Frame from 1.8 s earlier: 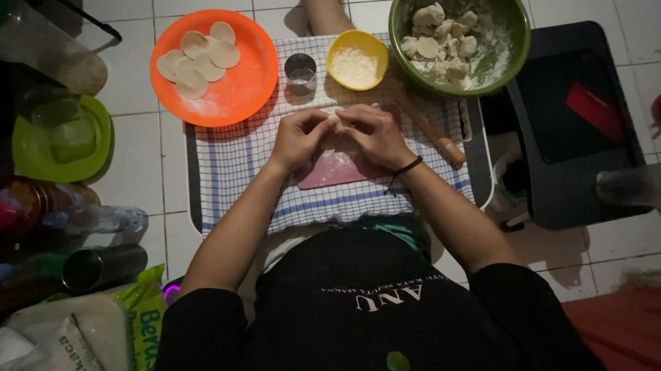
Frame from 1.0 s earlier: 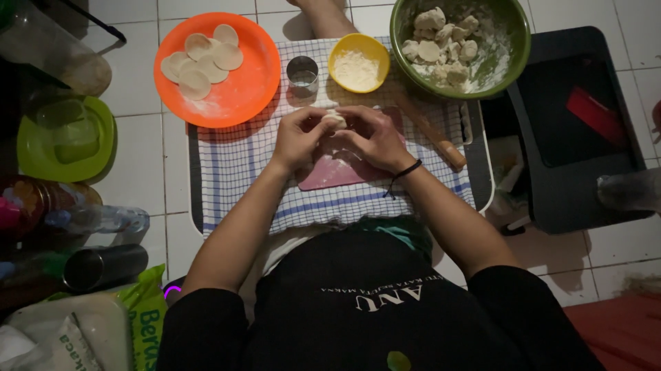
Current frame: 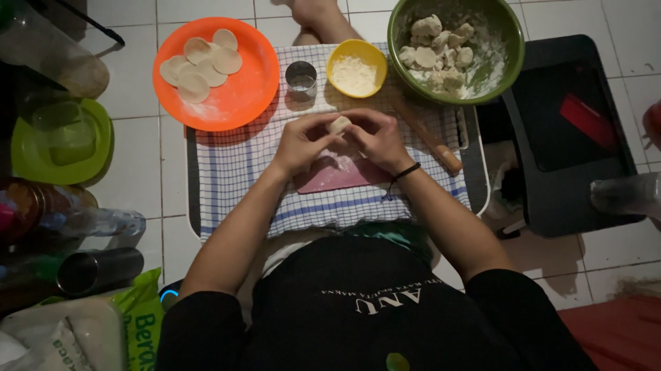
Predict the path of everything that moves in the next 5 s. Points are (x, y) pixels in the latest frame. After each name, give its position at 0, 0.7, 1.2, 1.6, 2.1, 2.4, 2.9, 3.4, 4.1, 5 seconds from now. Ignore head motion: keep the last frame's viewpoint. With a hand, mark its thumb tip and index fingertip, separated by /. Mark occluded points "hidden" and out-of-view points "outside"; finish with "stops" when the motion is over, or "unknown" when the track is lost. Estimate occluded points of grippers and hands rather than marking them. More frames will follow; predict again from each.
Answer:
left hand: (344, 139)/(340, 113) (339, 127)/(340, 112) (341, 123)/(341, 118) (344, 125)/(344, 123) (342, 132)/(338, 108) (343, 133)/(341, 120) (343, 139)/(343, 122) (347, 145)/(344, 121) (335, 130)/(333, 118) (343, 123)/(343, 118)
right hand: (344, 128)/(342, 115) (344, 128)/(345, 115) (341, 132)/(342, 116) (345, 127)/(344, 125) (347, 123)/(345, 124) (348, 123)/(346, 127) (344, 129)/(338, 126) (344, 128)/(340, 127) (335, 127)/(333, 122) (337, 129)/(342, 138)

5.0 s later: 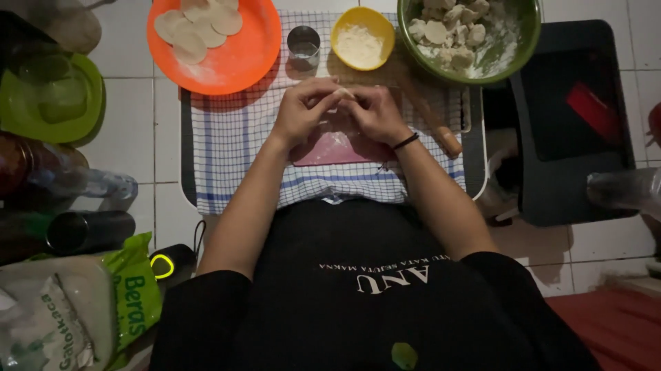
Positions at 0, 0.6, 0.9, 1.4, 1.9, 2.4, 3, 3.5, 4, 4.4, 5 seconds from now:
left hand: (343, 96)/(344, 90) (342, 101)/(338, 97) (334, 95)/(333, 97) (334, 97)/(332, 101) (332, 93)/(337, 99) (335, 96)/(333, 100) (335, 97)/(334, 100) (336, 105)/(334, 100) (341, 101)/(335, 92) (337, 97)/(331, 96) (339, 100)/(338, 98)
right hand: (336, 102)/(340, 112) (335, 112)/(338, 115) (332, 116)/(331, 110) (336, 112)/(349, 119) (335, 112)/(337, 118) (333, 109)/(334, 116) (331, 114)/(333, 114) (335, 116)/(346, 120) (331, 109)/(346, 121) (323, 119)/(336, 123) (322, 120)/(336, 125)

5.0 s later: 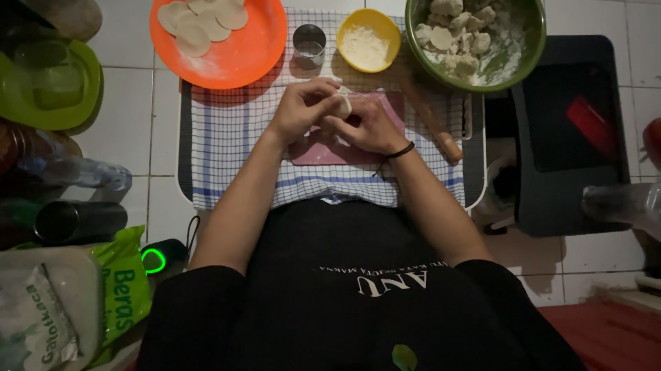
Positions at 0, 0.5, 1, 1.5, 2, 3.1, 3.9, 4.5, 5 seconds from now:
right hand: (325, 120)/(339, 125) (336, 117)/(344, 124) (336, 107)/(350, 123) (336, 101)/(353, 122) (334, 109)/(348, 122) (327, 119)/(341, 125) (336, 108)/(350, 125) (344, 99)/(359, 124) (344, 99)/(358, 122)

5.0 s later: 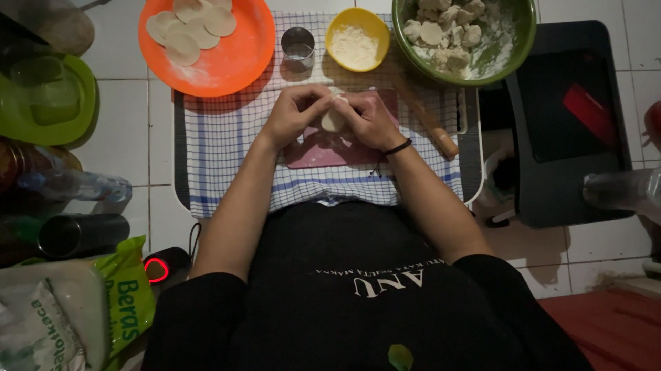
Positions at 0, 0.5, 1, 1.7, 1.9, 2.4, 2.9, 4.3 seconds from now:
small piece of pale dough: (333, 113) (333, 112) (330, 108) (330, 109) (329, 106) (331, 106) (334, 103) (337, 100)
left hand: (335, 99)/(336, 100) (333, 97)/(335, 98) (328, 92)/(331, 93) (330, 94)/(333, 96) (325, 89)/(329, 92) (333, 101)/(332, 101) (339, 100)/(333, 102) (333, 102)/(331, 97)
right hand: (335, 102)/(351, 124) (337, 96)/(348, 121) (340, 97)/(352, 122) (336, 98)/(342, 118) (330, 106)/(342, 122) (321, 120)/(343, 126) (331, 110)/(343, 123) (325, 118)/(338, 123)

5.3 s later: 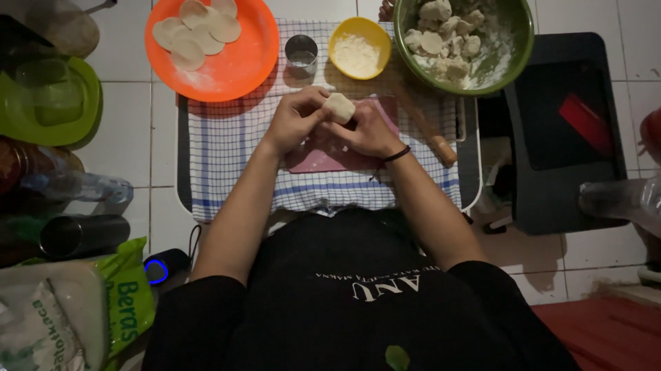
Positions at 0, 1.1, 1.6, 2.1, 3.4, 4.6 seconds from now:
small piece of pale dough: (339, 108) (336, 91) (340, 78) (336, 82) (338, 111) (333, 98)
left hand: (337, 110)/(334, 111) (334, 85)/(333, 80) (337, 74)/(336, 80) (336, 71)/(336, 77) (336, 102)/(336, 101) (327, 92)/(330, 94)
right hand: (324, 125)/(337, 126) (332, 92)/(341, 102) (330, 84)/(343, 95) (332, 75)/(343, 94) (328, 113)/(343, 129) (329, 119)/(338, 122)

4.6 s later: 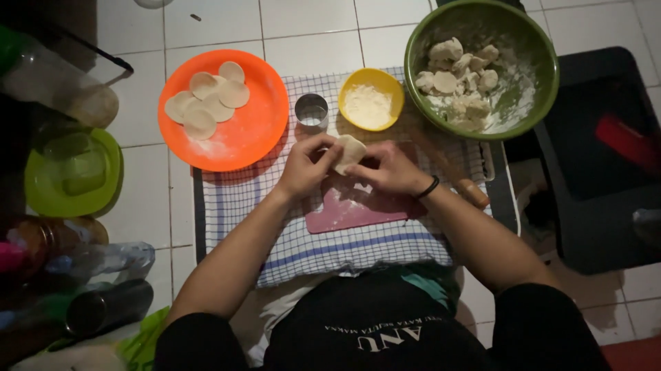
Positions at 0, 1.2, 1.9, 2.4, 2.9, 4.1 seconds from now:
small piece of pale dough: (348, 153) (345, 152) (345, 161) (346, 170) (347, 169) (341, 147)
left hand: (342, 147)/(345, 148) (341, 145)/(343, 150) (346, 150)/(347, 155) (345, 156)/(346, 160) (346, 154)/(348, 157) (334, 136)/(337, 136)
right hand: (345, 173)/(354, 175) (350, 168)/(367, 183) (345, 168)/(367, 182) (351, 157)/(368, 178) (350, 157)/(363, 175) (342, 162)/(337, 145)

